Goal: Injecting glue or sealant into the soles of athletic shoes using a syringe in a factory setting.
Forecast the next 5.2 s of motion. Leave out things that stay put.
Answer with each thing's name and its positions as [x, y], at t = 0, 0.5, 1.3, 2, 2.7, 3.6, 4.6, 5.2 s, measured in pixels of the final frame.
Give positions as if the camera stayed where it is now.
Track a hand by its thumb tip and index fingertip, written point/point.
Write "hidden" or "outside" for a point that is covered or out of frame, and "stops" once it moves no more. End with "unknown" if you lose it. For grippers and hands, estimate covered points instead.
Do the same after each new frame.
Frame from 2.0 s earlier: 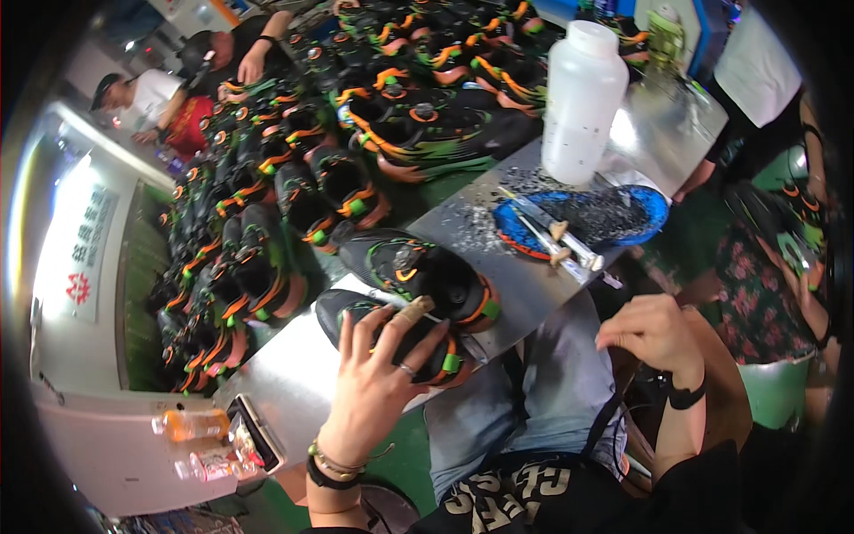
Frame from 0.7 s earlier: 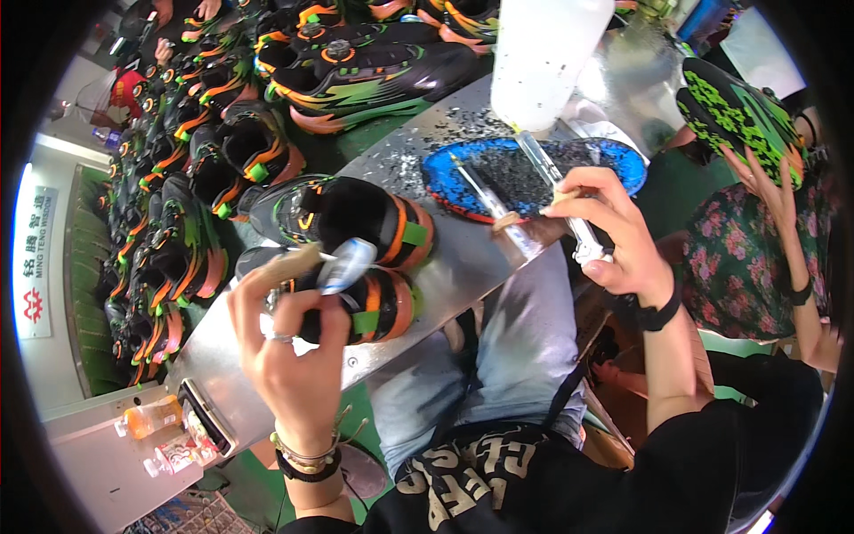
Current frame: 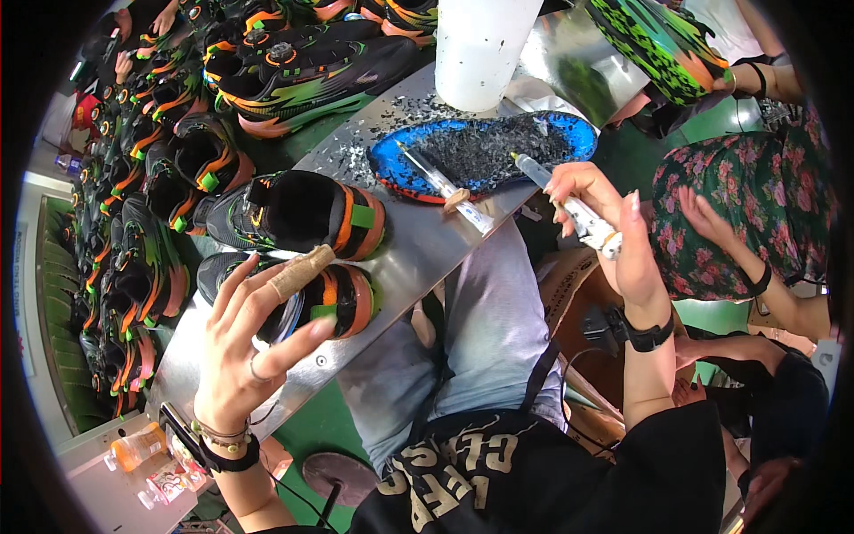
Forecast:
black, green and orange athletic shoe: [291, 296] [277, 313] [291, 317] [308, 323] [274, 376] [343, 380] [355, 358] [350, 389]
clear syringe with yellow needle: [566, 200] [572, 175] [595, 213] [567, 209] hidden [515, 328] [589, 194] [494, 338]
left hand: [300, 321]/[328, 297] [301, 360]/[302, 294] [403, 374]/[342, 326] [389, 372]/[319, 366] [344, 393]/[309, 372] [414, 395]/[420, 371] [421, 379]/[410, 358] [417, 391]/[435, 382]
right hand: [624, 190]/[560, 204] [656, 169]/[576, 197] [638, 214]/[581, 225] [616, 210]/[561, 237] [575, 229]/[552, 232] [671, 322]/[581, 416] [658, 185]/[599, 206] [610, 357]/[581, 417]

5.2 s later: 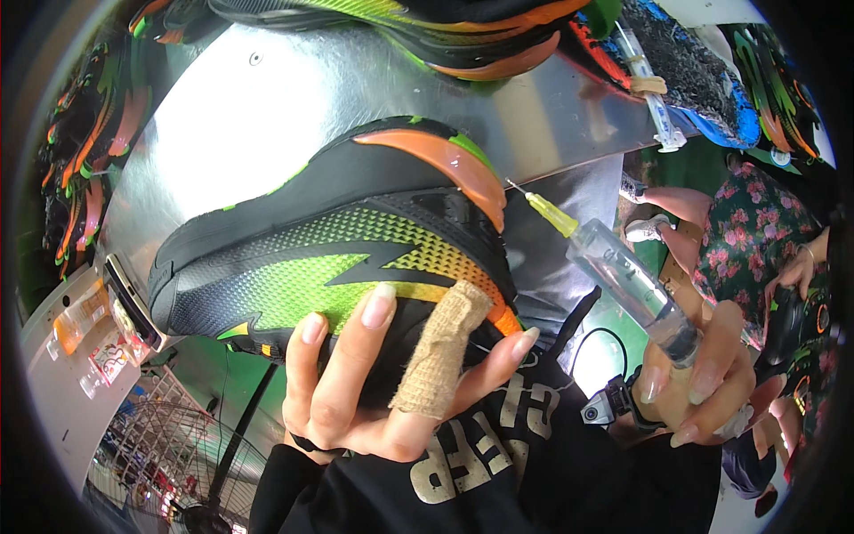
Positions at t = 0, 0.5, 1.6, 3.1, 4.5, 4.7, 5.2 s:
black, green and orange athletic shoe: [340, 254] [335, 255] [369, 218] [344, 154] [342, 146] [349, 139] [349, 149]
clear syringe with yellow needle: [647, 304] [628, 289] [640, 276] [541, 183] [549, 233] [558, 214] [569, 133]
left hand: [473, 316]/[533, 331] [485, 323]/[553, 338] [479, 302]/[535, 299] [374, 200]/[289, 98] [312, 92]/[214, 81] [327, 66]/[228, 52] [313, 73]/[245, 53]
right hand: [747, 405]/[679, 445] [777, 359]/[670, 435] [780, 318]/[690, 410] [695, 197]/[652, 292] [704, 235]/[650, 328] [723, 222]/[671, 317] [709, 155]/[707, 234]

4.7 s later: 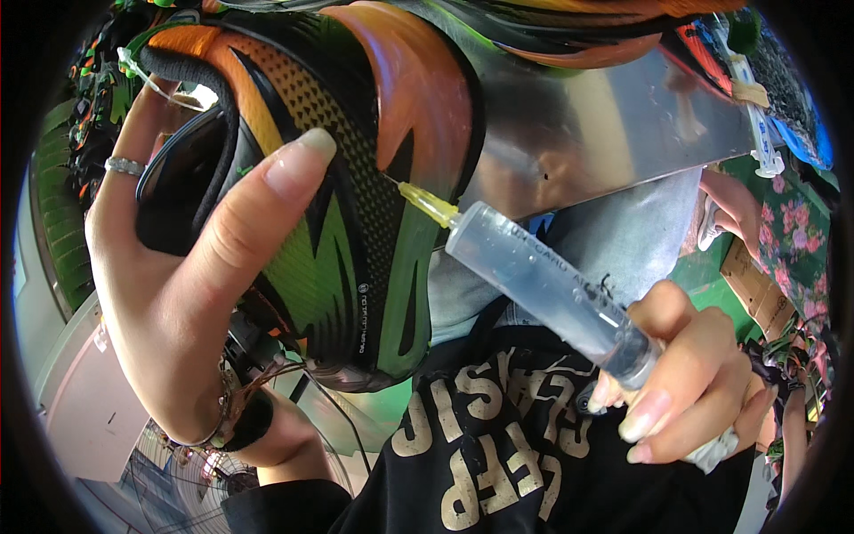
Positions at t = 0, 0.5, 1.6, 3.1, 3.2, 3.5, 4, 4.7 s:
black, green and orange athletic shoe: [327, 194] [337, 191] [402, 163] [401, 202] [404, 200] [245, 255] [246, 197] [238, 201]
black, green and orange athletic shoe: [574, 27] [574, 27] [574, 27] [574, 27] [574, 27] [574, 27] [574, 27] outside
clear syringe with yellow needle: [574, 307] [618, 181] [592, 363] hidden hidden hidden [818, 190] [815, 206]
left hand: [262, 133]/[183, 103] [260, 132]/[212, 87] [303, 49]/[274, 74] [294, 165]/[259, 119] [296, 171]/[260, 120] [196, 367]/[95, 247] [212, 291]/[238, 171] outside
right hand: [757, 404]/[659, 458] [789, 288]/[751, 355] [701, 518]/[602, 481] unknown

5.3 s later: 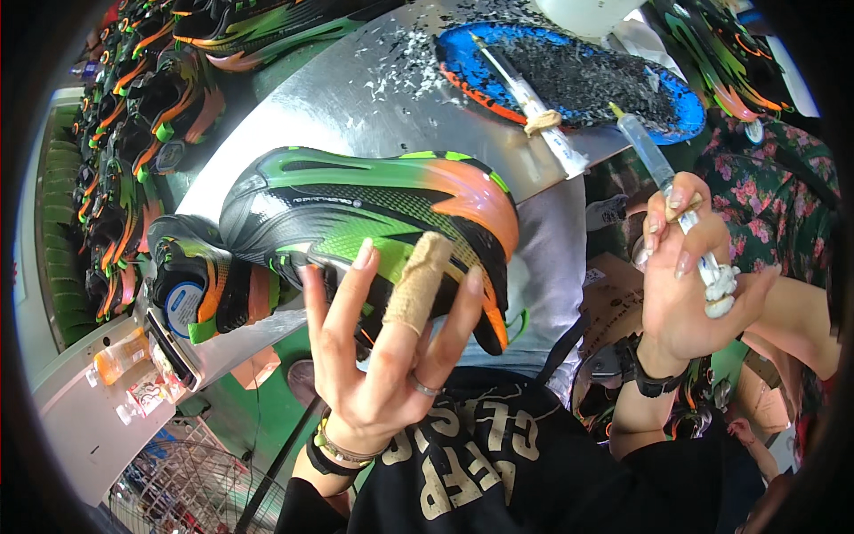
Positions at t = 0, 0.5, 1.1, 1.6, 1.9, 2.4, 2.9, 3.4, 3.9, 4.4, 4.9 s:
black, green and orange athletic shoe: [374, 234] [382, 254] [383, 231] [383, 243] [378, 244] [374, 259] [380, 333] [422, 347] [424, 331] [419, 326] [439, 340]
clear syringe with yellow needle: [670, 194] [557, 210] [477, 199] [533, 260] [546, 293] [567, 340] [589, 396] [599, 378] [651, 346] [640, 336] [719, 320]
left hand: [436, 297]/[473, 273] [420, 372]/[450, 364] [427, 373]/[452, 359] [435, 373]/[453, 355] [412, 368]/[458, 366] [401, 374]/[441, 369] [501, 407]/[515, 390] [511, 367]/[524, 342] [503, 406]/[529, 409] [500, 412]/[519, 415] [528, 374]/[545, 362]
right hand: [773, 266]/[690, 275] [800, 320]/[682, 352] [695, 228]/[505, 385] [766, 265]/[598, 417] [733, 327]/[619, 443] [717, 370]/[640, 466] [765, 419]/[616, 469] [691, 415]/[592, 446] [580, 459]/[594, 366] [539, 446]/[565, 368] [771, 411]/[718, 347]

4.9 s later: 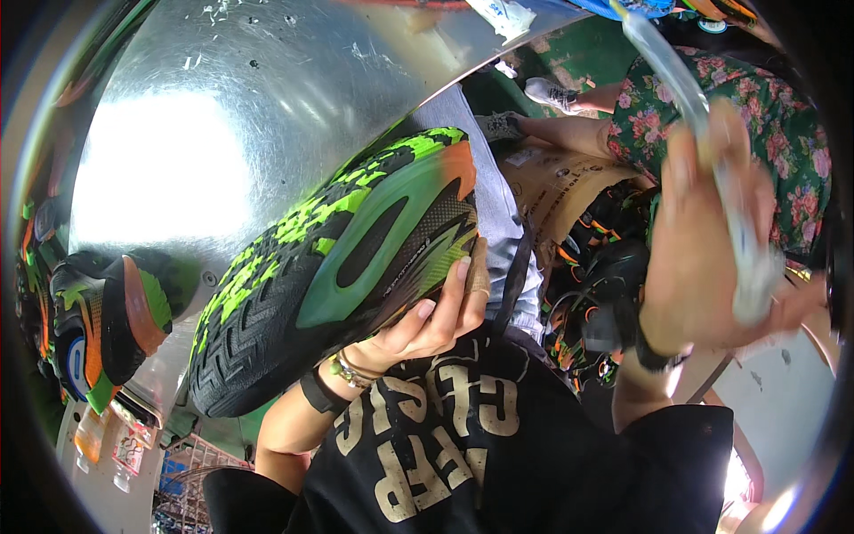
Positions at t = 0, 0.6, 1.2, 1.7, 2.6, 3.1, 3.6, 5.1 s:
black, green and orange athletic shoe: [347, 267] [337, 262] [336, 264] [334, 262] [310, 267] [364, 300] [360, 231] [442, 477]
clear syringe with yellow needle: [707, 140] [545, 263] [532, 258] [535, 283] [584, 314] [617, 353] [628, 337] [620, 444]
left hand: [460, 273]/[475, 252] [456, 264]/[468, 239] [461, 272]/[476, 240] [463, 273]/[472, 246] [398, 377]/[435, 382] [367, 382]/[416, 436] [318, 352]/[164, 311] [439, 442]/[378, 519]
right hand: [807, 270]/[725, 175] [732, 360]/[569, 369] [702, 322]/[566, 367] [696, 339]/[580, 394] [751, 388]/[663, 430] [733, 439]/[654, 468] [724, 452]/[634, 471] [647, 506]/[516, 464]

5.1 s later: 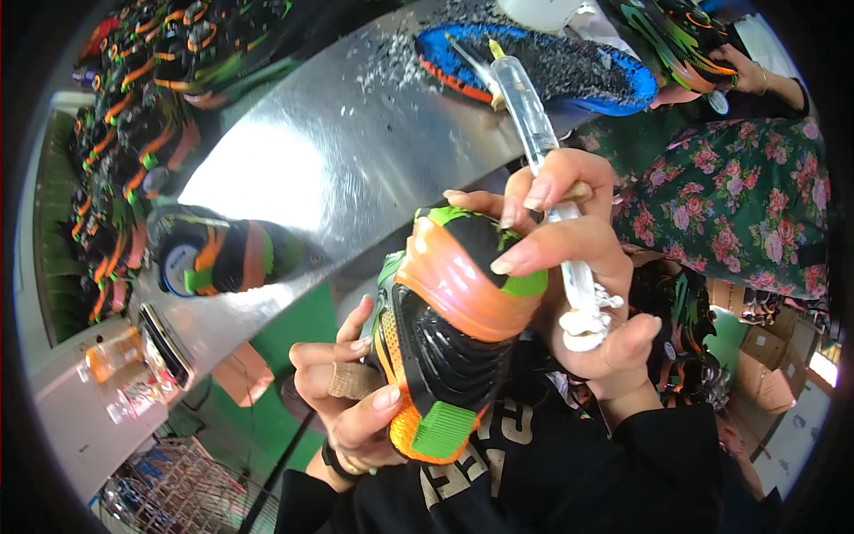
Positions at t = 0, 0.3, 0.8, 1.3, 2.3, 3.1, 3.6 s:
black, green and orange athletic shoe: [447, 327] [421, 301] [498, 235] [477, 242] [401, 261] [407, 266] [425, 263]
clear syringe with yellow needle: [550, 174] [495, 174] [561, 112] [624, 118] [653, 100] [614, 83] [671, 103]
left hand: [457, 393]/[370, 391] [453, 339]/[442, 355] [515, 303]/[544, 306] [500, 287]/[520, 285] [413, 329]/[302, 266] [424, 335]/[327, 284] [437, 316]/[357, 277]
right hand: [674, 363]/[503, 262] [611, 312]/[473, 238] [649, 234]/[538, 194] [573, 341]/[521, 228] [772, 179]/[670, 97] [714, 97]/[677, 60] [794, 183]/[720, 125]

